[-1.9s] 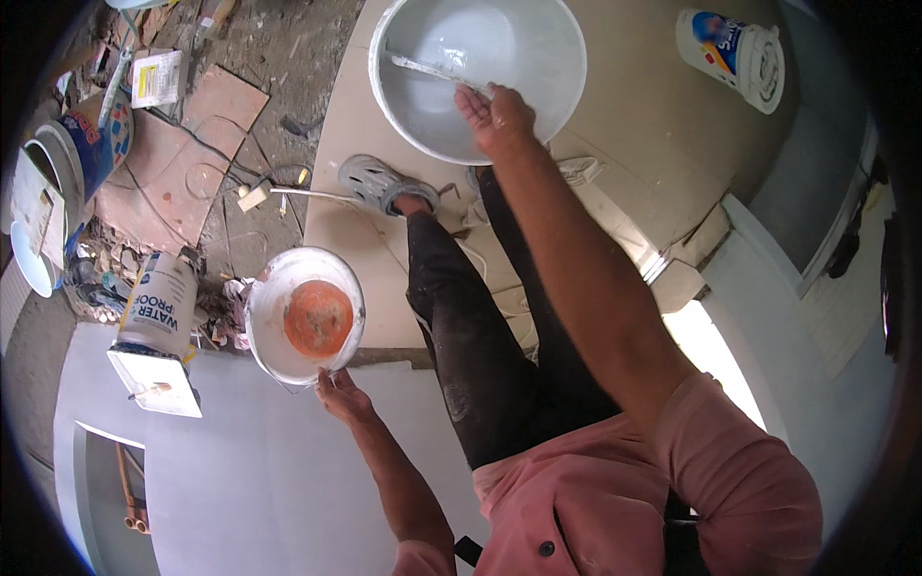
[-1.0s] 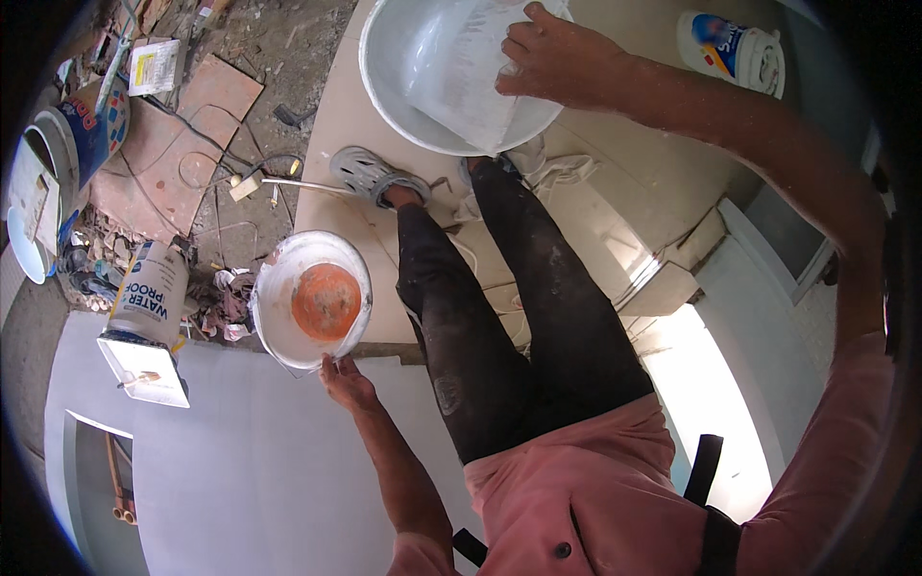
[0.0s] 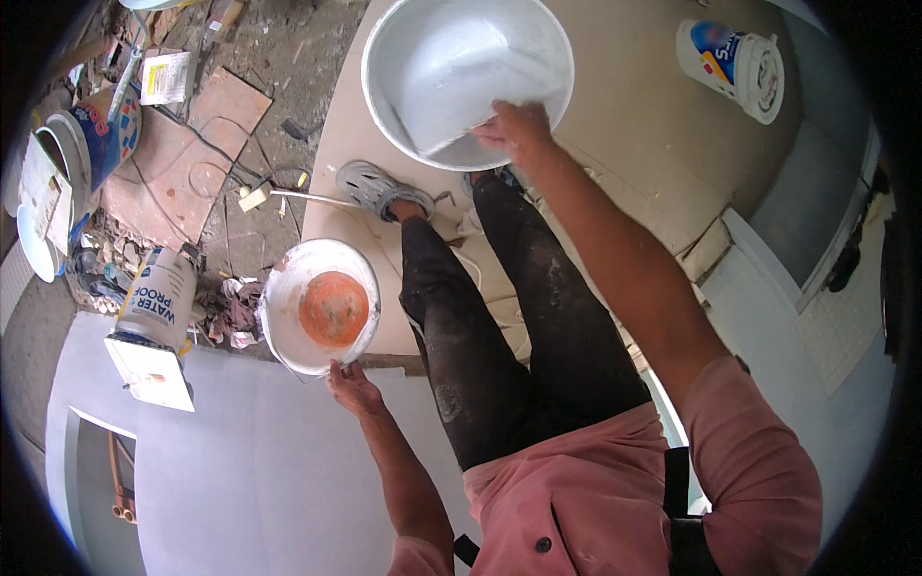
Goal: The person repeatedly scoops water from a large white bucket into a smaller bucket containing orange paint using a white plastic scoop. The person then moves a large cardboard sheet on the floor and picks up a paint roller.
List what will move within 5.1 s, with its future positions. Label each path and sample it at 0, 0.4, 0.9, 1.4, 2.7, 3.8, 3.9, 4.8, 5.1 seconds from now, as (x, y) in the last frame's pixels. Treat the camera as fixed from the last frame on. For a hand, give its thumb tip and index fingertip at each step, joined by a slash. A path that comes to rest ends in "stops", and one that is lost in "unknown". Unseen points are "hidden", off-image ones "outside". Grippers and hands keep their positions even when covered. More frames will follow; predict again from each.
flat white rectangular board: (475, 108) (429, 86) (483, 83) (470, 82) (467, 118) (442, 71) (470, 76) (461, 57) (484, 90)
right hand: (500, 101)/(500, 103) (476, 119)/(465, 112) (493, 71)/(500, 66) (510, 90)/(483, 87) (491, 113)/(487, 115) (482, 93)/(472, 83) (505, 101)/(488, 92) (496, 69)/(502, 46) (505, 97)/(514, 91)

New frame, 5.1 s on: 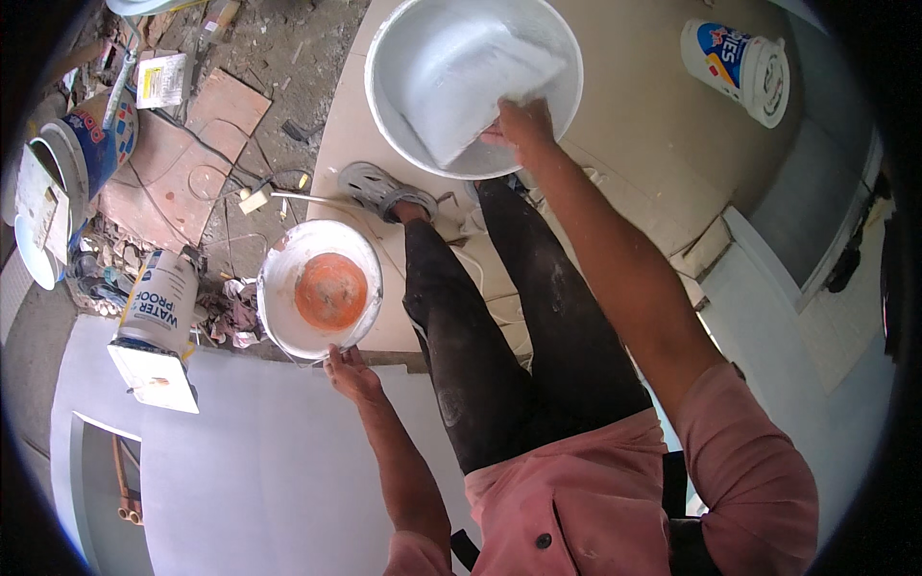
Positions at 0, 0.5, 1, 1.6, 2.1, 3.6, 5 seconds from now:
small orange bucket coated in white paint: (321, 291) (316, 286) (276, 175) (250, 70) (254, 87) (312, 279) (308, 274)
flat white rectangular board: (483, 94) (448, 104) (497, 135) (485, 114) (462, 82) (559, 165) (454, 99)
left hand: (331, 347)/(328, 342) (329, 341)/(326, 337) (284, 232)/(282, 225) (252, 116)/(254, 111) (241, 129)/(244, 125) (316, 334)/(317, 329) (311, 331)/(314, 326)
right hand: (503, 100)/(512, 94) (495, 135)/(486, 132) (504, 136)/(512, 118) (537, 137)/(519, 128) (499, 97)/(500, 79) (626, 205)/(629, 197) (482, 130)/(466, 114)

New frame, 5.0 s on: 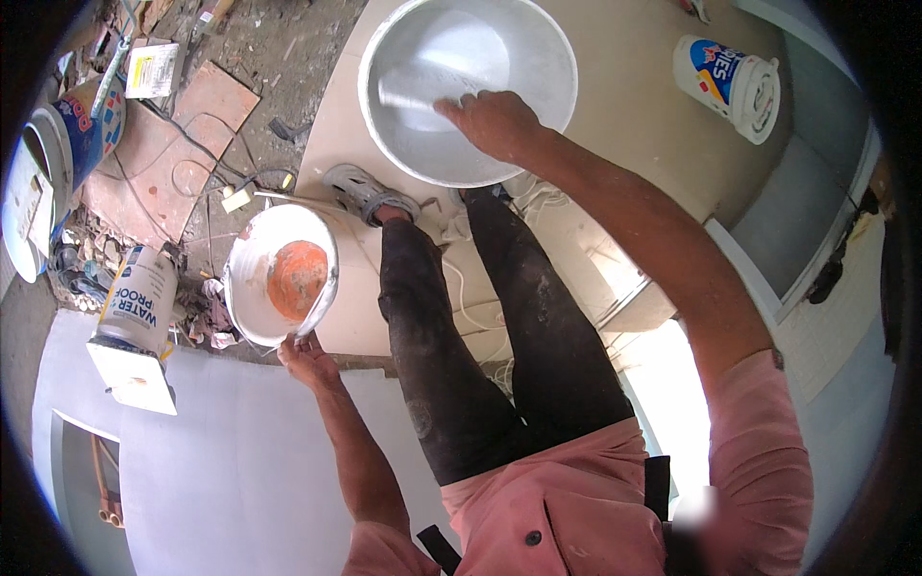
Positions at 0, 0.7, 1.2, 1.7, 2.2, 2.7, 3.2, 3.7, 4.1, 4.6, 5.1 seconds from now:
small orange bucket coated in white paint: (284, 276) (291, 298) (256, 342) (137, 373) hidden (18, 243) (31, 219) (36, 220) (20, 250) hidden (89, 159)
flat white rectangular board: (439, 89) (471, 90) (471, 69) (492, 84) (482, 77) hidden hidden hidden (481, 84) stops
left hand: (285, 337)/(289, 332) (297, 357)/(299, 353) (274, 391)/(270, 391) (168, 431)/(167, 430) (32, 373)/(34, 373) (25, 235)/(23, 246) (40, 219)/(38, 227) (35, 234)/(39, 238) (27, 292)/(29, 286) (22, 362)/(23, 351) (43, 286)/(50, 249)
right hand: (469, 122)/(452, 105) (500, 108)/(478, 93) (503, 102)/(515, 73) (518, 108)/(530, 100) (486, 144)/(512, 158) (396, 316)/(424, 305) (436, 328)/(449, 327) (424, 337)/(446, 329) (364, 332)/(386, 342) (394, 309)/(412, 308) (500, 155)/(513, 166)

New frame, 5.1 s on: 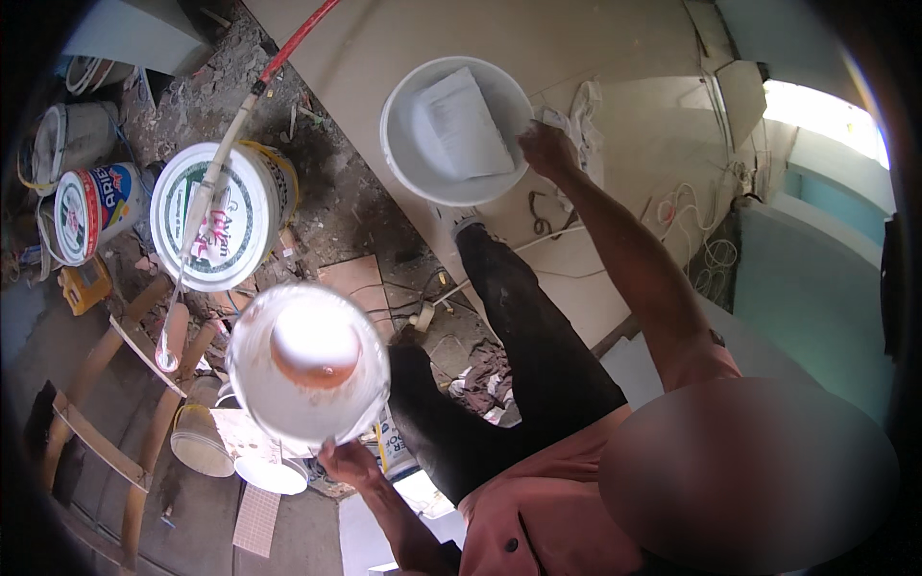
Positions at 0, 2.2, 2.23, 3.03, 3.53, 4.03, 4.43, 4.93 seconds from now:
small orange bucket coated in white paint: (308, 363) (380, 286) (379, 295) (418, 381) (423, 382) (418, 382) (417, 371) (413, 362)
flat white rectangular board: (465, 125) (475, 150) (473, 149) (462, 133) (456, 132) (450, 123) (452, 164) (453, 160)
left hand: (328, 448)/(318, 428) (414, 368)/(396, 359) (418, 378)/(401, 367) (463, 438)/(455, 431) (468, 436)/(456, 428) (463, 438)/(456, 428) (457, 431)/(454, 421) (454, 421)/(444, 412)
right hand: (519, 141)/(532, 136) (494, 142)/(495, 145) (488, 140)/(489, 144) (486, 122)/(475, 119) (479, 125)/(469, 122) (477, 125)/(485, 110) (482, 158)/(478, 161) (474, 159)/(474, 162)

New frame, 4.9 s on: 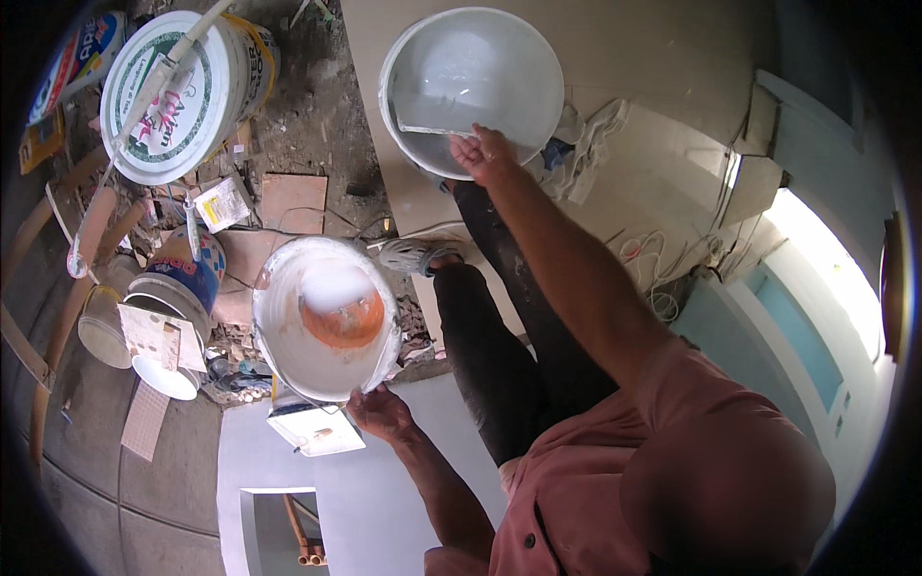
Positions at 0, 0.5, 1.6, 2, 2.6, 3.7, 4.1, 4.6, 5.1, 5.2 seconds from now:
small orange bucket coated in white paint: (329, 318) (324, 319) (321, 333) (319, 334) (338, 359) (432, 326) (414, 346) (416, 339) (421, 330) (422, 329)
flat white rectangular board: (449, 118) (461, 74) (456, 90) (474, 112) (439, 85) (476, 92) (468, 91) (489, 85) (437, 105) (441, 106)
left hand: (354, 393)/(346, 378) (350, 394)/(346, 383) (348, 400)/(345, 390) (347, 407)/(341, 391) (371, 424)/(361, 410) (473, 392)/(464, 377) (454, 404)/(445, 391) (458, 396)/(444, 387) (459, 390)/(448, 380) (460, 389)/(448, 378)
right hand: (473, 125)/(470, 127) (479, 94)/(472, 79) (483, 85)/(486, 70) (495, 98)/(500, 101) (485, 91)/(478, 90) (512, 100)/(502, 97) (479, 78)/(469, 66) (495, 86)/(504, 83) (484, 116)/(471, 112) (482, 108)/(472, 106)

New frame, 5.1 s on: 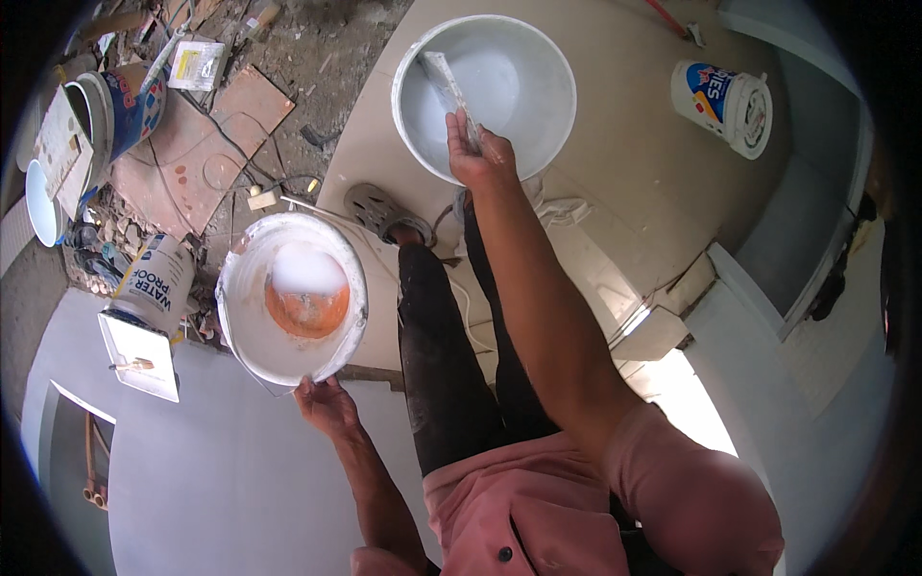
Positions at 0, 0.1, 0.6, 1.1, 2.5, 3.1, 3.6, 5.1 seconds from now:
flat white rectangular board: (449, 92) (449, 99) (486, 107) (493, 101) (451, 114) (462, 125) (458, 95) (460, 135)
right hand: (482, 127)/(472, 117) (482, 122)/(473, 117) (499, 104)/(500, 98) (528, 121)/(510, 115) (489, 139)/(477, 132) (493, 116)/(488, 117) (486, 110)/(480, 104) (493, 132)/(487, 137)

